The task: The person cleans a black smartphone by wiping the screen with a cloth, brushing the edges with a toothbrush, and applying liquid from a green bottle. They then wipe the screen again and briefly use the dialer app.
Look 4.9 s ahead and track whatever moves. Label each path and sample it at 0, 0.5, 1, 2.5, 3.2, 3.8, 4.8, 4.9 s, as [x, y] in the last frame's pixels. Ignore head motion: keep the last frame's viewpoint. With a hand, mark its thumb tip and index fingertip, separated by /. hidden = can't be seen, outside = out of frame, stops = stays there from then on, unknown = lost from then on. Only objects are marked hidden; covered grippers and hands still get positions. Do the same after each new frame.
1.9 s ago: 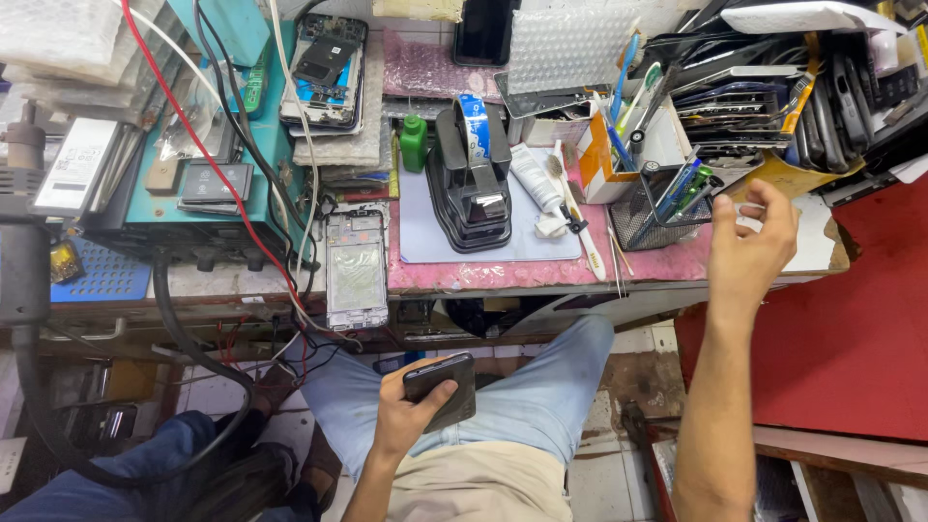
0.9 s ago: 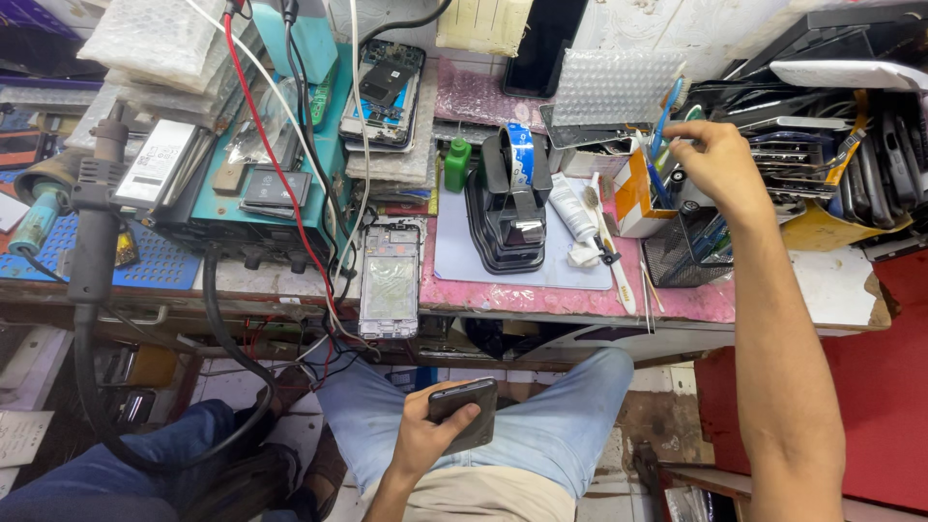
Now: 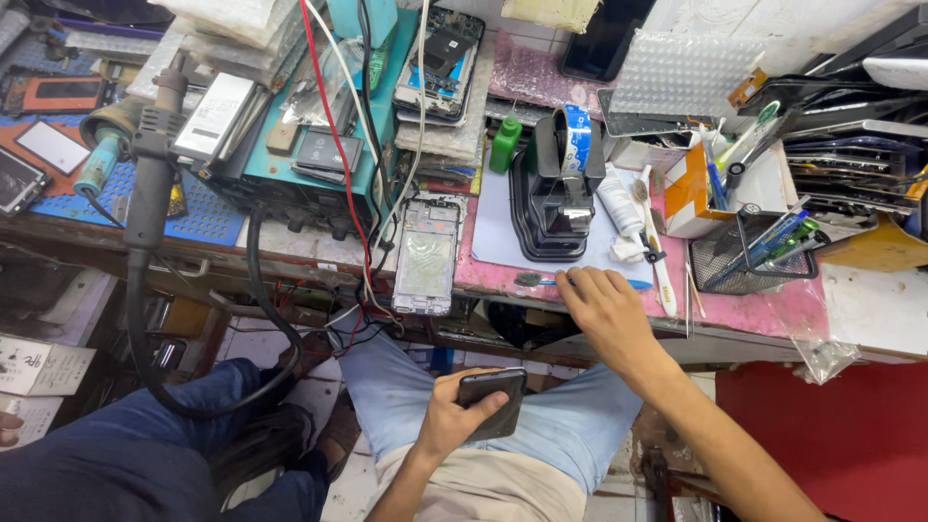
black smartphone: [493, 403] [487, 402] [477, 408] [503, 350] [503, 354] stops
small green bottle: [505, 145] [505, 145] [494, 131] [605, 265] [600, 269] [603, 272] [689, 245] [690, 246]
left hand: [505, 398]/[501, 375] [499, 396]/[497, 374] [487, 403]/[485, 380] [519, 343]/[508, 329] [517, 350]/[507, 333] stops
right hand: [579, 303]/[562, 271] [557, 291]/[553, 264] [487, 163]/[506, 115] [593, 297]/[581, 265] [585, 298]/[572, 266] [585, 301]/[573, 269] [677, 256]/[710, 241] [673, 267]/[715, 249]

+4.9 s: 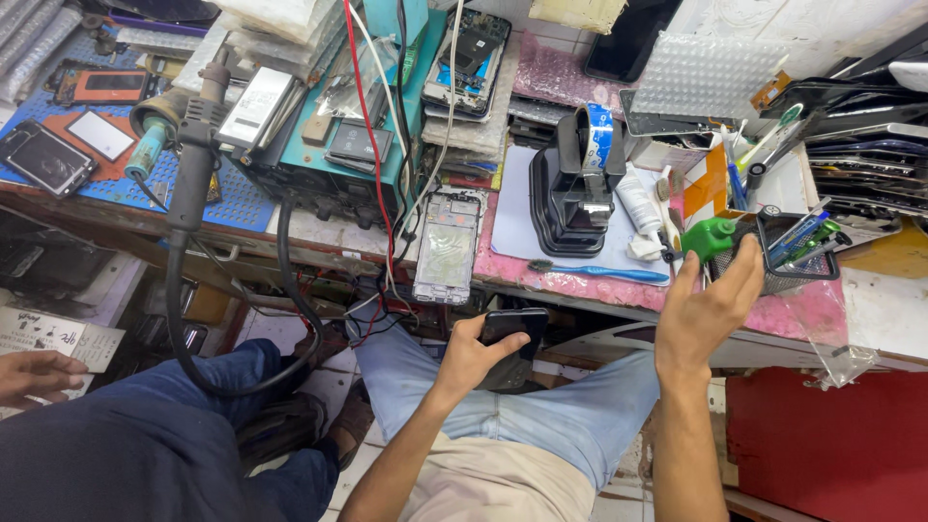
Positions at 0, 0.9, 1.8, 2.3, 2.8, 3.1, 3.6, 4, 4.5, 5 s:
blue toothbrush: [597, 271] [599, 273] [593, 289] [636, 382] [626, 368] [625, 370] [645, 381] [637, 385] [647, 390] [644, 371]
left hand: [525, 337]/[516, 324] [523, 341]/[516, 330] [525, 340]/[518, 314] [525, 345]/[533, 322] [529, 347]/[535, 324] [529, 347]/[536, 327] [530, 348]/[532, 331] [528, 346]/[534, 329] [530, 349]/[536, 329] [525, 333]/[532, 313]
right hand: [689, 259]/[732, 241] [550, 272]/[548, 255] [590, 301]/[580, 277] [630, 386]/[623, 358] [619, 377]/[612, 348] [618, 380]/[608, 353] [639, 381]/[631, 354] [622, 392]/[610, 359] [630, 401]/[614, 362] [625, 379]/[612, 342]

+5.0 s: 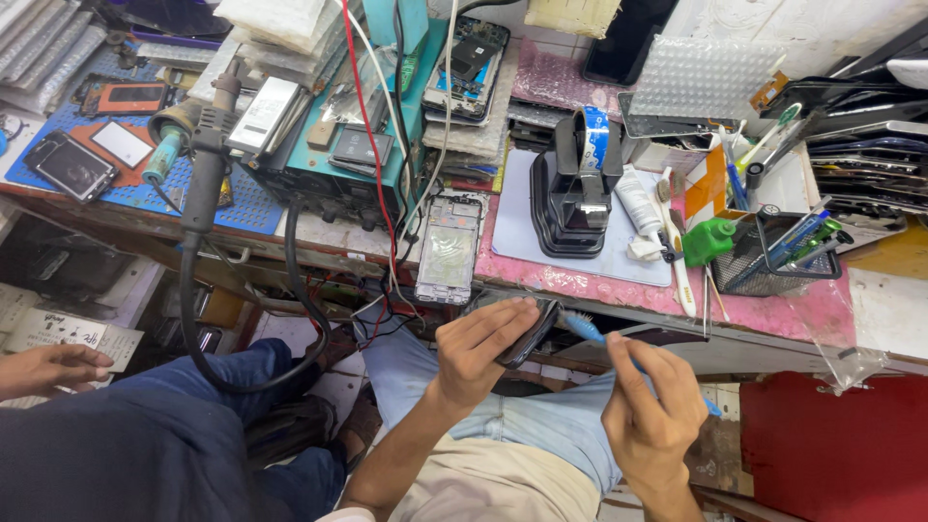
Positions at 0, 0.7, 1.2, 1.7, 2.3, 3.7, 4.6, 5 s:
blue toothbrush: [638, 362] [635, 328] [601, 367] [622, 373] [610, 363] [621, 376] [619, 384] [614, 370]
left hand: [525, 329]/[531, 307] [524, 309]/[532, 285] [517, 320]/[535, 289] [522, 321]/[536, 293] [521, 323]/[536, 297] [521, 325]/[536, 297] [514, 328]/[534, 299] [523, 328]/[535, 301]
right hand: [624, 374]/[609, 336] [627, 345]/[622, 305] [595, 383]/[576, 342] [615, 384]/[602, 352] [603, 376]/[585, 341] [609, 393]/[588, 352] [610, 391]/[595, 357] [610, 388]/[589, 348]

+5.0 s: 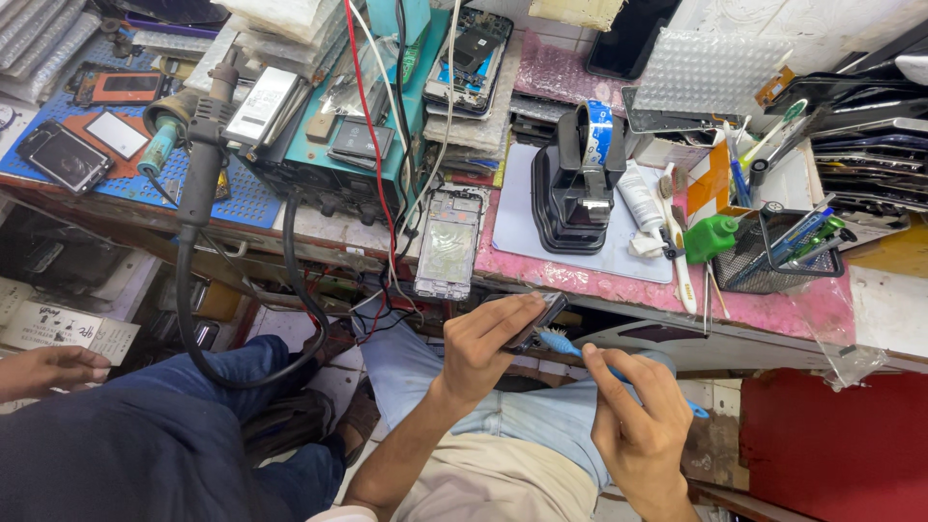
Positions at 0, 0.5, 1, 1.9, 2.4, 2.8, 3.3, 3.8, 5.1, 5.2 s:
black smartphone: [531, 322] [530, 322] [530, 324] [529, 330] [529, 331] [530, 332] [531, 333] [514, 352] [515, 372] [514, 373]
blue toothbrush: [618, 370] [625, 374] [631, 372] [637, 359] [643, 361] [639, 356] [613, 367] [685, 233] [665, 224] [665, 224]
left hand: [525, 327]/[538, 299] [525, 325]/[536, 299] [528, 327]/[535, 299] [529, 333]/[536, 306] [531, 330]/[535, 305] [530, 334]/[537, 307] [533, 338]/[536, 309] [528, 336]/[521, 326] [534, 352]/[527, 341] [533, 352]/[528, 343]
right hand: [613, 387]/[592, 348] [616, 389]/[595, 348] [622, 385]/[601, 346] [625, 371]/[606, 332] [632, 366]/[620, 335] [625, 367]/[608, 330] [599, 384]/[583, 355] [677, 270]/[688, 253] [616, 185]/[594, 191] [620, 185]/[603, 195]

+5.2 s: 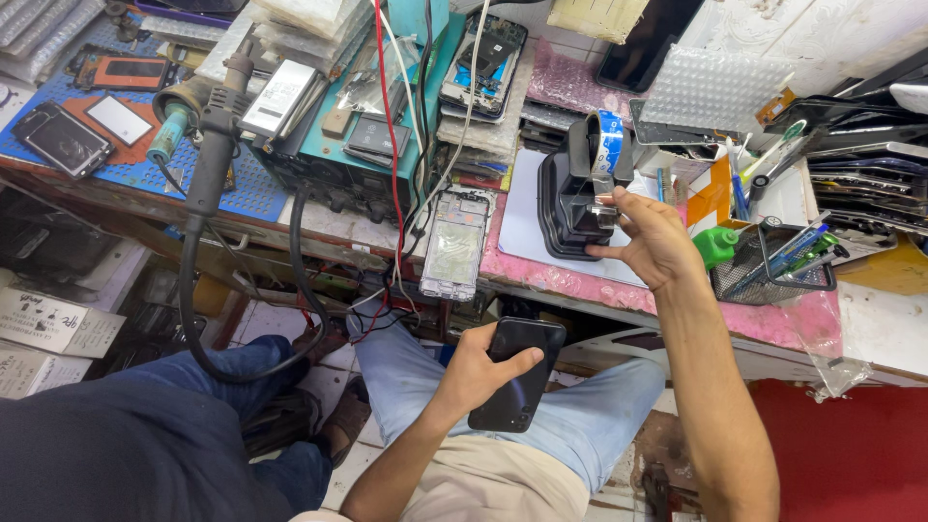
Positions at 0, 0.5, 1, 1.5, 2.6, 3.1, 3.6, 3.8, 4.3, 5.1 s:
black smartphone: [516, 376] [515, 368] [512, 368] [516, 370] [518, 378] [517, 369] [518, 383] [503, 403] [499, 400] [531, 348]
piece of clear tape: hidden [601, 212] [605, 266] [562, 308] [550, 353] [550, 354] [531, 379] [538, 413] [528, 402] hidden
left hand: [536, 356]/[530, 346] [532, 347]/[526, 337] [529, 343]/[527, 329] [534, 347]/[532, 331] [542, 370]/[529, 344] [537, 377]/[515, 350] [532, 404]/[507, 377] [514, 418]/[514, 410] [520, 417]/[515, 413] [522, 338]/[518, 336]
right hand: [624, 195]/[606, 204] [596, 225]/[591, 235] [609, 274]/[597, 272] [585, 322]/[555, 312] [547, 353]/[612, 276] [558, 340]/[548, 337] [546, 376]/[535, 371] [549, 429]/[525, 376] [533, 412]/[519, 374] [591, 290]/[577, 283]

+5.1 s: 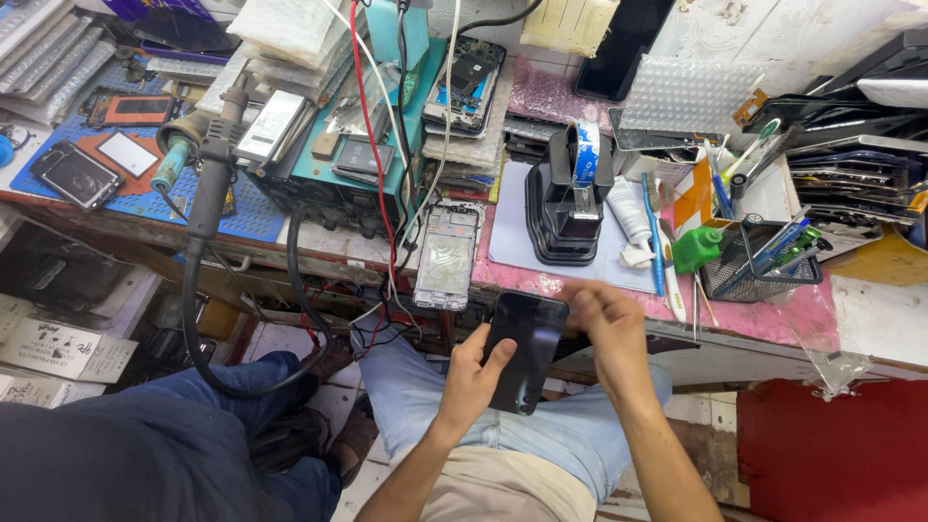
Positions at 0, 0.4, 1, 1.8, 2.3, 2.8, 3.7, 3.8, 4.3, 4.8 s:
black smartphone: [522, 352] [510, 351] [516, 363] [524, 389] [522, 384] [519, 389] [519, 367] [517, 374] [515, 324] [509, 345]
piece of clear tape: hidden hidden [581, 262] [560, 339] [565, 360] [565, 373] hidden hidden hidden hidden
left hand: [512, 342]/[510, 341] [505, 339]/[498, 339] [511, 350]/[500, 351] [522, 379]/[511, 379] [520, 374]/[501, 377] [522, 387]/[498, 382] [507, 331]/[520, 327] [512, 335]/[530, 335] [478, 329]/[489, 295] [502, 336]/[507, 317]
right hand: [578, 293]/[565, 288] [602, 195]/[582, 208] [575, 283]/[572, 303] [538, 368]/[543, 272] [558, 331]/[534, 330] [552, 318]/[557, 349] [588, 301]/[544, 310] [563, 307]/[539, 316] [563, 359]/[551, 335] [599, 271]/[604, 247]

